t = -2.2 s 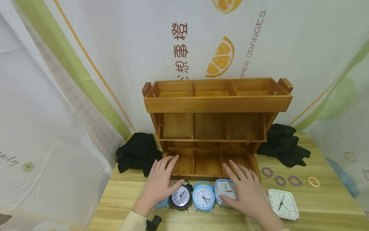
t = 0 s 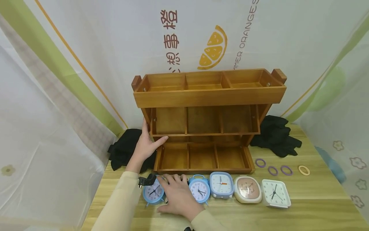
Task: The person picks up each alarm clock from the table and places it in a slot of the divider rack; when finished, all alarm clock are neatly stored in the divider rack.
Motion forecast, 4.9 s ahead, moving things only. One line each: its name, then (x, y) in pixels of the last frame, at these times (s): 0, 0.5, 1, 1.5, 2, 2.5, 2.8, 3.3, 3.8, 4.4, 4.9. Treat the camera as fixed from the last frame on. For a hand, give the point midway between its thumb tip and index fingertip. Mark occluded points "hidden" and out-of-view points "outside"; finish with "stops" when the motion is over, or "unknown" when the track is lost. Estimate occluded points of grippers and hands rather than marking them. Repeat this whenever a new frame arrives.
round blue alarm clock: (153, 191) (153, 191) (153, 191) (152, 191) (151, 193) (150, 192) (152, 185) (159, 176) (164, 166) (169, 161) (170, 156)
right hand: (155, 194) (154, 193) (152, 193) (150, 194) (149, 197) (151, 196) (151, 189) (158, 179) (165, 169) (169, 163) (170, 157)

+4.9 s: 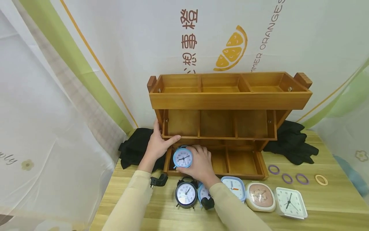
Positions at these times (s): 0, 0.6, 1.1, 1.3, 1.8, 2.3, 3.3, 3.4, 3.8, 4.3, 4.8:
right hand: (181, 159) (182, 160) (182, 159) (182, 159) (182, 159) (182, 160) (180, 194) stops

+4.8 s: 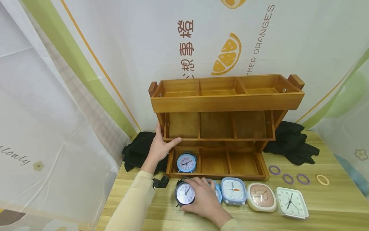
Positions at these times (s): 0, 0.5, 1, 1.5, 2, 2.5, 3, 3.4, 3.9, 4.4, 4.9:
round black alarm clock: (186, 194) (184, 192) (185, 187) (190, 179) (200, 174) (206, 169) (211, 163) stops
right hand: (182, 196) (181, 194) (181, 190) (186, 182) (196, 176) (202, 171) (208, 165) (210, 162) stops

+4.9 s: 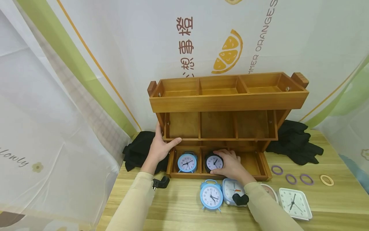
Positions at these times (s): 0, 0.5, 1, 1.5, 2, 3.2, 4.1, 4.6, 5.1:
round blue alarm clock: (212, 196) (212, 196) (212, 196) (212, 196) (211, 200) (210, 200) (216, 194) (223, 188) (233, 180)
right hand: (212, 163) (212, 164) (207, 175) (204, 196) (207, 198) (207, 200) (212, 194) (219, 188) (229, 181)

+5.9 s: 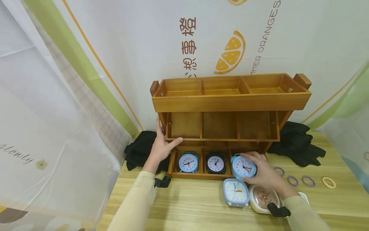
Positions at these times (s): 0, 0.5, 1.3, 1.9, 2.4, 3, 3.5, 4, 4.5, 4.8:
square pale blue alarm clock: (236, 192) (236, 192) (236, 192) (236, 192) (236, 192) (236, 192) (237, 195) (237, 200) stops
right hand: (241, 168) (245, 163) (244, 164) (242, 165) (240, 167) (231, 187) (230, 191) (230, 197) (231, 200) (230, 201)

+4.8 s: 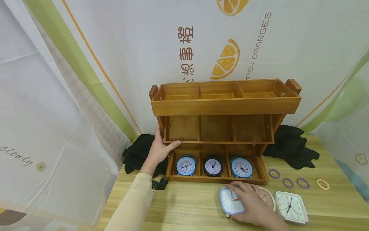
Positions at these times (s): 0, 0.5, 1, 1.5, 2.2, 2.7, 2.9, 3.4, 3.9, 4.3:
square pale blue alarm clock: (232, 200) (228, 193) (217, 166) (203, 146) (184, 127) stops
right hand: (227, 202) (223, 194) (213, 169) (198, 148) (180, 128) (178, 127) (178, 127) (179, 128) (180, 129) (186, 135)

